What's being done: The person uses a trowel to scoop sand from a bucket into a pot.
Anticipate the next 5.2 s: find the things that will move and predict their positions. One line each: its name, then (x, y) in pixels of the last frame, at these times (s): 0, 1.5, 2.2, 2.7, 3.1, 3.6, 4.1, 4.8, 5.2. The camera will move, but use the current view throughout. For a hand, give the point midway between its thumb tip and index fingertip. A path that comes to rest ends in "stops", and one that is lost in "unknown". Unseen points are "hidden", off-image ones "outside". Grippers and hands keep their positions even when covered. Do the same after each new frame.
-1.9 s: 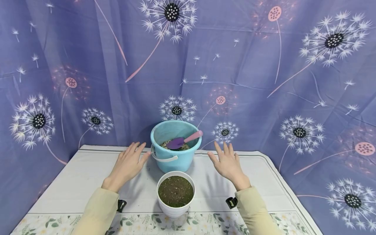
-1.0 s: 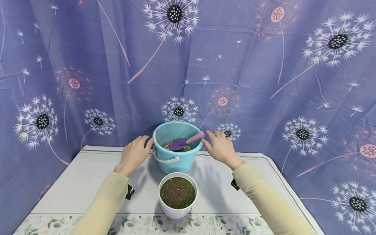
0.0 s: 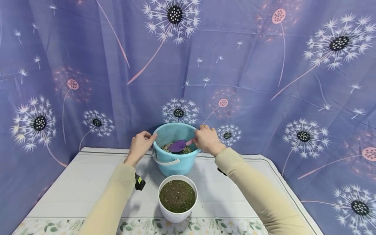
purple trowel with pink handle: (185, 144) (189, 137) (184, 141) (181, 145) (180, 148) (183, 146) (185, 142) (189, 139) (189, 138)
right hand: (197, 139) (198, 132) (192, 136) (187, 142) (186, 148) (191, 146) (193, 142) (197, 141) (198, 140)

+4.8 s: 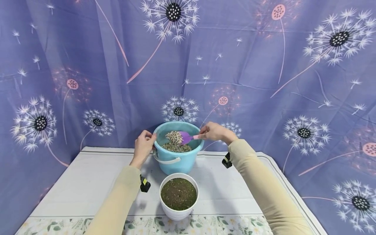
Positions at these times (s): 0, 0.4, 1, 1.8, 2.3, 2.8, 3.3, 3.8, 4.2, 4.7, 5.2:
purple trowel with pink handle: (190, 138) (190, 137) (191, 137) (197, 141) (200, 152) (198, 169) (192, 180) (190, 185) stops
left hand: (157, 136) (157, 136) (151, 134) (156, 160) (166, 179) (171, 184) (172, 188) stops
right hand: (198, 139) (198, 138) (199, 138) (207, 144) (211, 152) (210, 170) (205, 181) (202, 186) stops

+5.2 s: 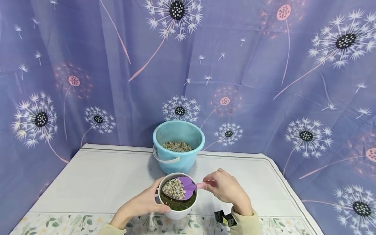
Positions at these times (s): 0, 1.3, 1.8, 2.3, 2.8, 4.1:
purple trowel with pink handle: (192, 187) (192, 182) (193, 181) (193, 179) (193, 177) (195, 171)
right hand: (202, 186) (205, 183) (205, 182) (207, 180) (207, 179) (208, 174)

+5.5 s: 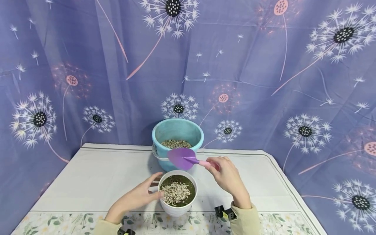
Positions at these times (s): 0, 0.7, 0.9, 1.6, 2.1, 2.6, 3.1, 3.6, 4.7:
purple trowel with pink handle: (193, 160) (195, 143) (194, 139) (191, 135) (190, 136) (188, 135) (186, 134) (182, 137) (183, 145)
left hand: (165, 181) (153, 147) (152, 138) (156, 130) stops
right hand: (206, 165) (206, 147) (204, 144) (201, 138) (198, 137) (194, 133) (194, 131) (189, 134) (190, 145)

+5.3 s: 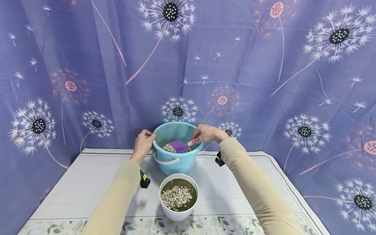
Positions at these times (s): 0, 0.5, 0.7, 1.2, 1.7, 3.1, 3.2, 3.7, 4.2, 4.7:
purple trowel with pink handle: (184, 146) (186, 141) (188, 140) (190, 138) (192, 138) (195, 171) (195, 176) (193, 185) stops
left hand: (157, 135) (157, 135) (157, 135) (157, 135) (157, 135) (164, 179) (165, 184) (169, 190) stops
right hand: (194, 145) (195, 141) (196, 141) (198, 140) (200, 140) (207, 172) (207, 176) (204, 185) stops

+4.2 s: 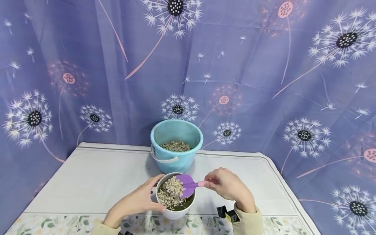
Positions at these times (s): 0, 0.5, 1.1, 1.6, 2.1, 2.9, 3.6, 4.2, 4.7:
purple trowel with pink handle: (193, 185) (193, 186) (191, 184) (191, 181) (191, 174) (192, 169) (197, 146) (196, 138) (192, 136)
left hand: (167, 190) (167, 190) (167, 191) (167, 192) (167, 191) (167, 191) (159, 171) (154, 141) (156, 135)
right hand: (203, 185) (204, 185) (203, 185) (204, 182) (205, 176) (207, 172) (209, 153) (207, 141) (201, 137)

